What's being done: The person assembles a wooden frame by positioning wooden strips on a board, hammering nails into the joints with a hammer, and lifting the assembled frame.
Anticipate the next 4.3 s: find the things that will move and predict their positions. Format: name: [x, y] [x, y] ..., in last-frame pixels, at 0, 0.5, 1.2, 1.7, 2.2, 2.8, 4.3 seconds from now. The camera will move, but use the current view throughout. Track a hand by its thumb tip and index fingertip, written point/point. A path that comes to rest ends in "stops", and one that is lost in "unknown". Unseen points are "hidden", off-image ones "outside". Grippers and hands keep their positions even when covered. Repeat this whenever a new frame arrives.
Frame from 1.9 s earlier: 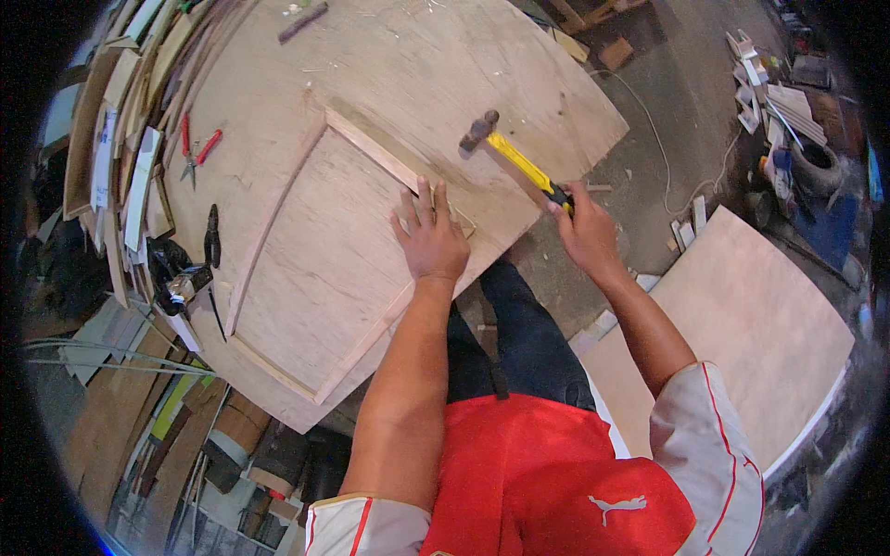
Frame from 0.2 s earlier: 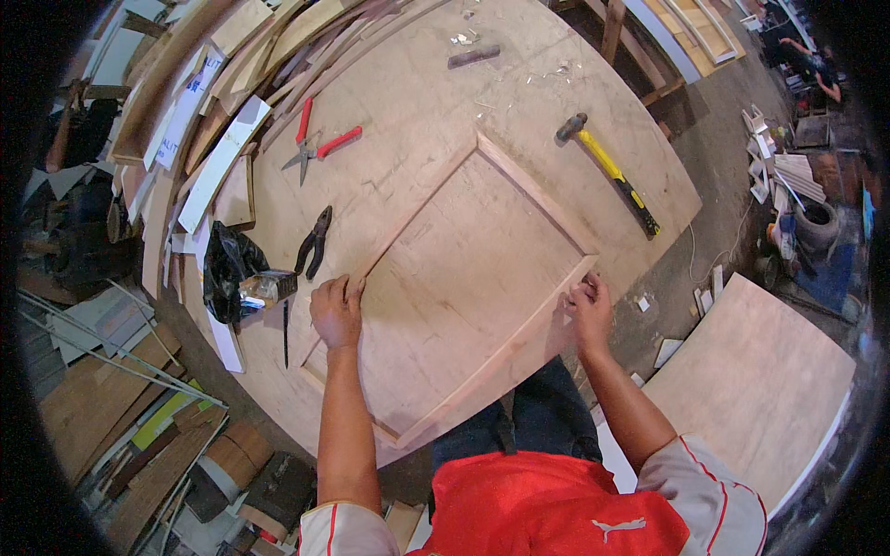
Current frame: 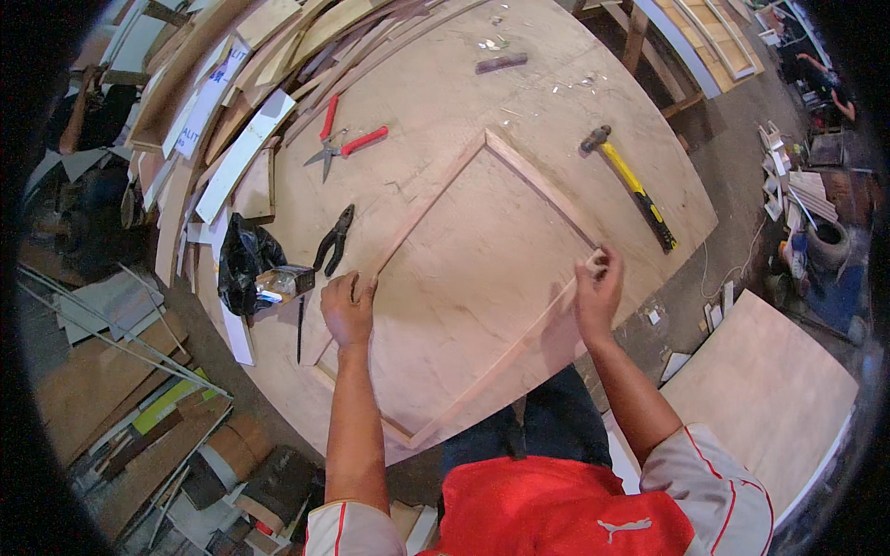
yellow and black hammer: [629, 181] [629, 181] [629, 181] [629, 181] [629, 181] [629, 181] [567, 298]
rectangular wooden frame: [456, 285] [452, 292] [476, 294] [485, 292] [494, 290] [481, 295] [481, 298]
left hand: [368, 284]/[356, 273] [390, 238]/[377, 226] [593, 242]/[595, 224] unknown
right hand: [577, 266]/[593, 248] [397, 183]/[400, 174] [607, 268]/[610, 265] [594, 259]/[598, 256] [594, 258]/[597, 255] [626, 242]/[639, 235] [532, 329]/[567, 317]

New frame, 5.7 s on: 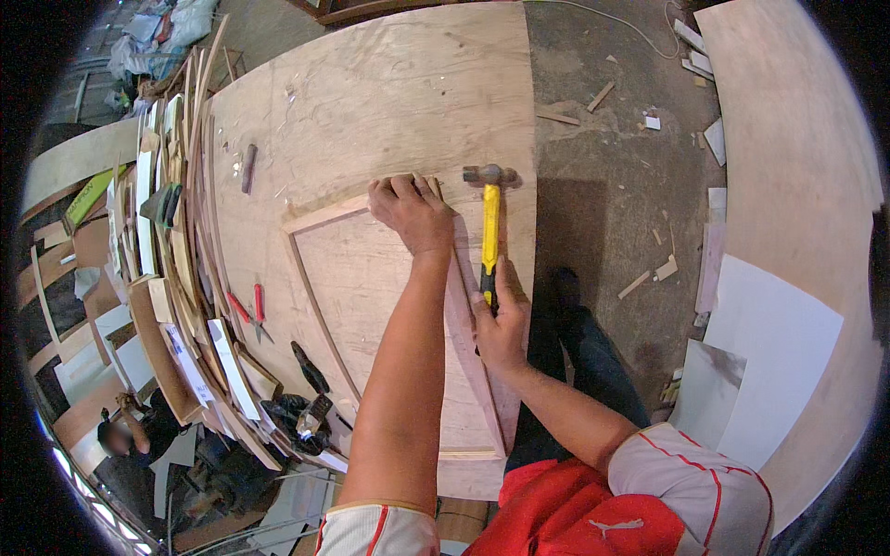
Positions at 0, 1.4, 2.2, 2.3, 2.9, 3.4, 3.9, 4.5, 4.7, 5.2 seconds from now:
yellow and black hammer: [491, 239] [479, 236] [480, 237] [473, 238] [442, 266] [386, 345] stops
rectangular wooden frame: [392, 328] [392, 326] [393, 330] [395, 330] [396, 345] [419, 327] [415, 333] [414, 334] [398, 337] [314, 367]
left hand: [419, 179]/[409, 179] [420, 180]/[408, 180] [415, 182]/[407, 183] [417, 181]/[408, 181] [391, 202]/[376, 191] [358, 355]/[339, 352] [346, 337]/[333, 333] [343, 341]/[335, 335] [326, 346]/[318, 340] [253, 391]/[242, 377]
right hand: [477, 298]/[501, 254] [478, 294]/[497, 252] [479, 296]/[495, 253] [477, 297]/[491, 254] [472, 329]/[479, 277] [420, 369]/[421, 342] [475, 328]/[500, 300] [487, 327]/[502, 304] [477, 323]/[490, 295] [414, 318]/[423, 261]

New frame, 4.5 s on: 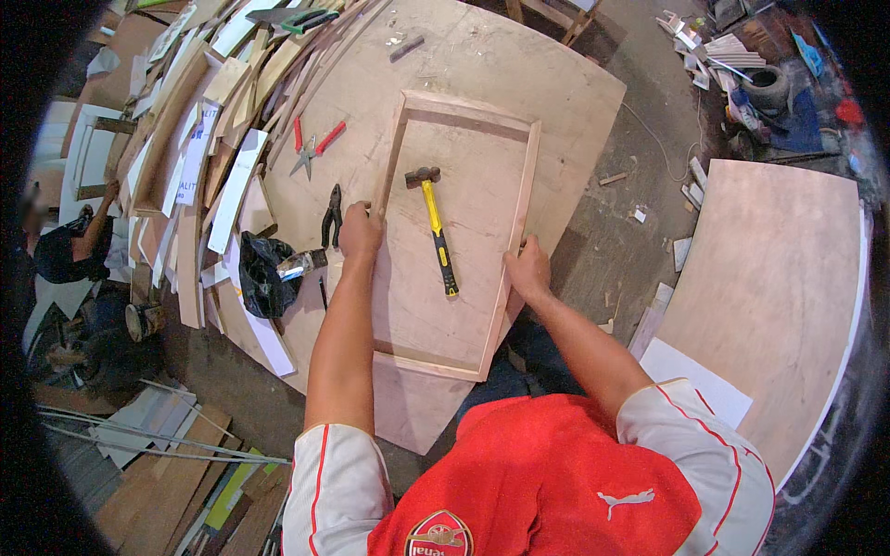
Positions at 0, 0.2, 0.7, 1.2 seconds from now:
rectangular wooden frame: [448, 234] [446, 221] [464, 155] [574, 86]
left hand: [378, 211]/[368, 207] [371, 201]/[359, 197] [354, 154]/[337, 145] [388, 105]/[344, 80]
right hand: [510, 252]/[525, 244] [518, 235]/[532, 223] [575, 152]/[590, 133] [693, 92]/[705, 76]

